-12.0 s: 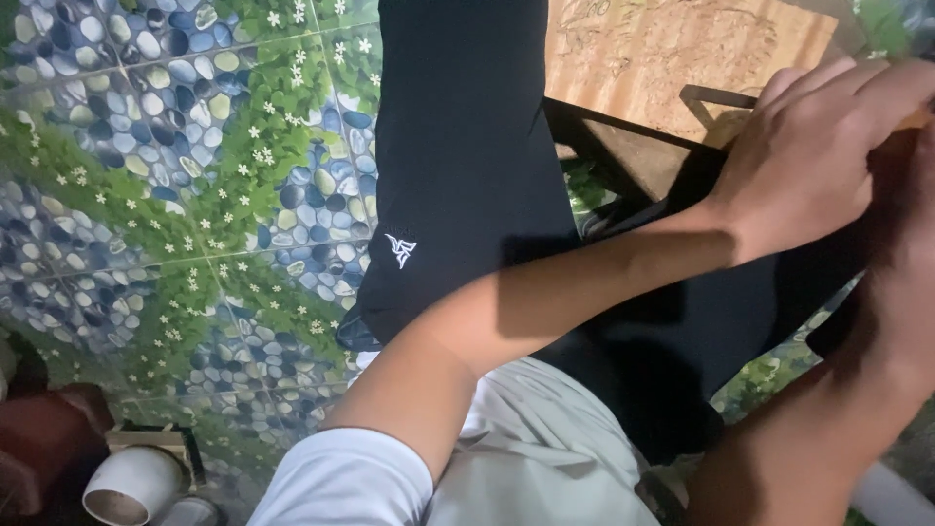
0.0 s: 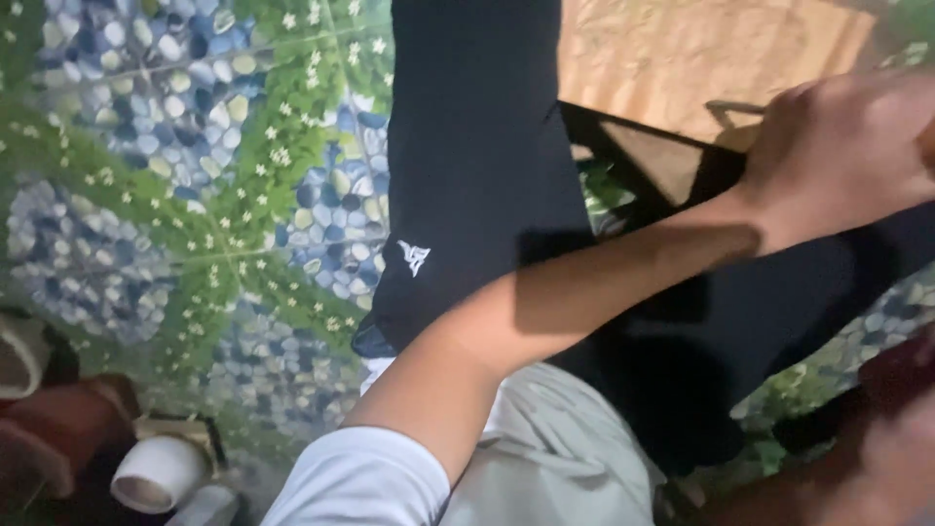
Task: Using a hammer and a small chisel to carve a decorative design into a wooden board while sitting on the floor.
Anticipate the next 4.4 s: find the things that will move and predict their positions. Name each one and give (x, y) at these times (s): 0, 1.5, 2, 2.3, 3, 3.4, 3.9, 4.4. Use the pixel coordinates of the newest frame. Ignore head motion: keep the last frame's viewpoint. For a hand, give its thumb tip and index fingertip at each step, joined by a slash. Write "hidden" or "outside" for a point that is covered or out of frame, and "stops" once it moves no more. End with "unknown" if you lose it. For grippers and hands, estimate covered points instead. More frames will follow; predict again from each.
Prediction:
metal claw hammer: hidden (811, 341) (825, 338) (846, 329) outside outside outside outside
small wooden-handled chisel: (877, 139) (747, 270) (743, 294) (747, 270) (796, 219) (780, 192) (782, 174) (789, 167)
left hand: outside/(934, 98) (821, 262)/(801, 277) (878, 313)/(823, 344) (874, 323)/(887, 312) (889, 243)/(837, 220) (839, 214)/(843, 178) (843, 191)/(843, 161) (839, 188)/(839, 155)

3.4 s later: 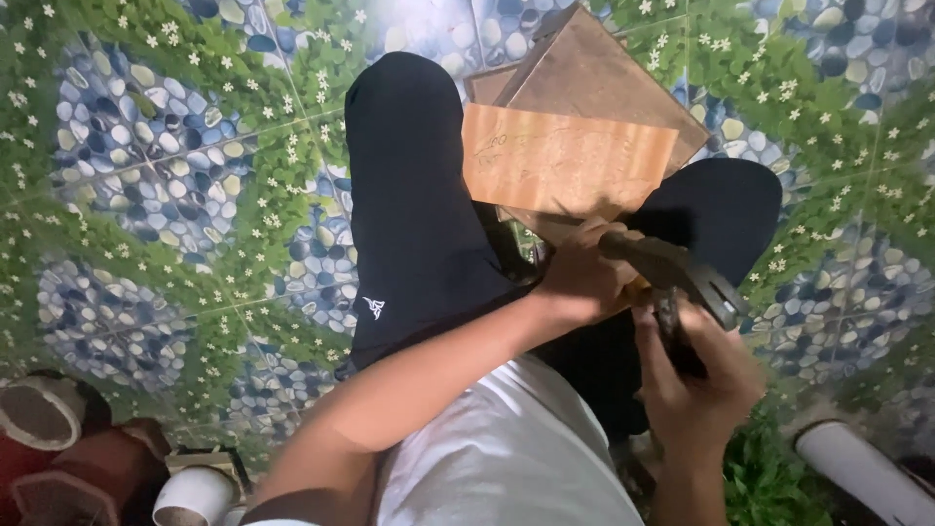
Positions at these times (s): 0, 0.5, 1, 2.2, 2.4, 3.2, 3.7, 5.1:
metal claw hammer: (666, 297) (669, 284) (671, 279) (674, 267) (718, 267) (754, 349) (785, 336) (698, 251)
small wooden-handled chisel: (606, 275) (608, 262) (612, 257) (616, 255) (618, 254) (585, 219) (593, 224) (613, 231)
left hand: (642, 289)/(639, 267) (644, 274)/(642, 254) (641, 272)/(640, 250) (651, 259)/(650, 238) (666, 253)/(657, 231) (620, 178)/(609, 212) (620, 185)/(610, 209) (675, 268)/(673, 233)
right hand: (646, 321)/(664, 305) (650, 309)/(668, 296) (655, 305)/(671, 295) (661, 305)/(683, 273) (705, 307)/(701, 291) (721, 356)/(702, 366) (735, 362)/(725, 367) (665, 280)/(682, 251)

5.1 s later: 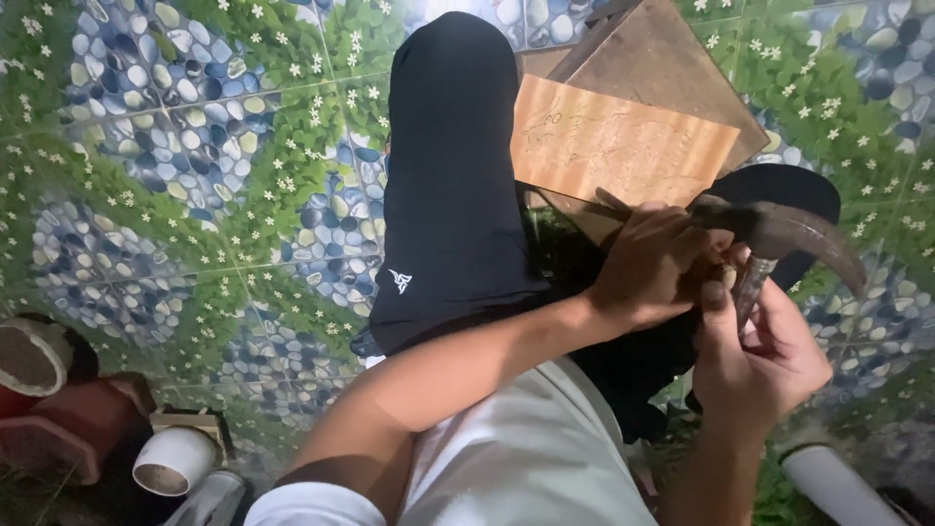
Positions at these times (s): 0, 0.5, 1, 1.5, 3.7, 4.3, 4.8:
metal claw hammer: (760, 263) (756, 271) (763, 275) (763, 277) (762, 307) (783, 244) (783, 227)
small wooden-handled chisel: (662, 234) (659, 236) (663, 236) (663, 237) (665, 217) (674, 225) (678, 219)
left hand: (721, 279)/(728, 242) (724, 292)/(722, 275) (720, 292)/(725, 274) (718, 292)/(726, 277) (724, 230)/(708, 238) (721, 251)/(705, 244) (742, 244)/(732, 240)
right hand: (720, 290)/(741, 261) (715, 296)/(741, 272) (724, 299)/(745, 276) (724, 302)/(745, 280) (762, 341)/(745, 375) (719, 260)/(749, 255) (734, 249)/(753, 235)

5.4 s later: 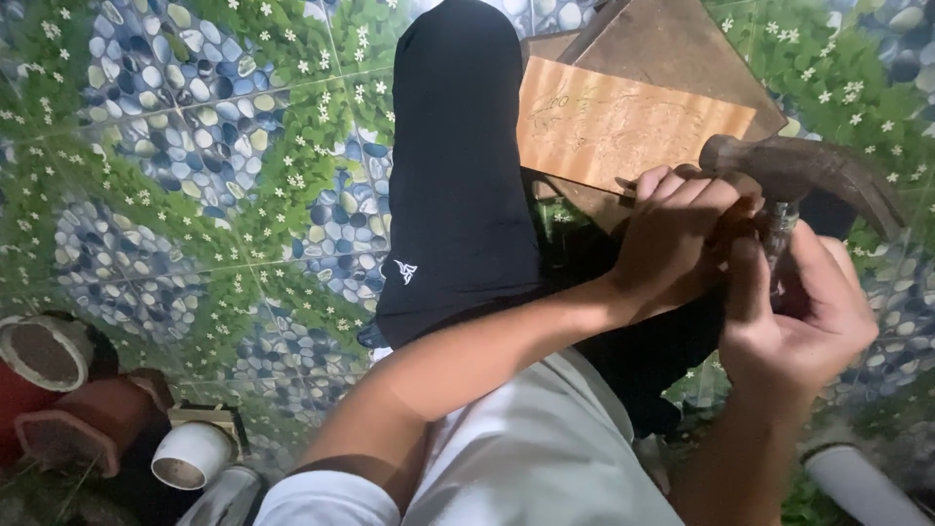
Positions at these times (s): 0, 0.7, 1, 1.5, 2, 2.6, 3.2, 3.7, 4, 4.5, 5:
metal claw hammer: (783, 207) (781, 216) (780, 217) (772, 216) (769, 213) (769, 210) (776, 215) (857, 296) (857, 309) (888, 322) (844, 275)
small wooden-handled chisel: (687, 209) (686, 214) (686, 213) (680, 211) (678, 211) (676, 207) (678, 206) (682, 189) stops
left hand: (748, 237)/(752, 196) (746, 233)/(739, 218) (749, 236)/(742, 226) (739, 237)/(736, 237) (734, 233)/(729, 240) (735, 232)/(725, 238) (745, 227)/(734, 222) (736, 157)/(746, 131) (741, 176)/(747, 139) (755, 182)/(751, 144) (749, 182)/(748, 143)
right hand: (744, 247)/(772, 211) (744, 253)/(768, 216) (741, 255)/(766, 217) (735, 258)/(759, 215) (733, 257)/(760, 212) (732, 252)/(758, 212) (754, 255)/(768, 230) (837, 331)/(807, 337) (841, 334)/(795, 353) (866, 376)/(820, 360) (837, 330)/(821, 316)

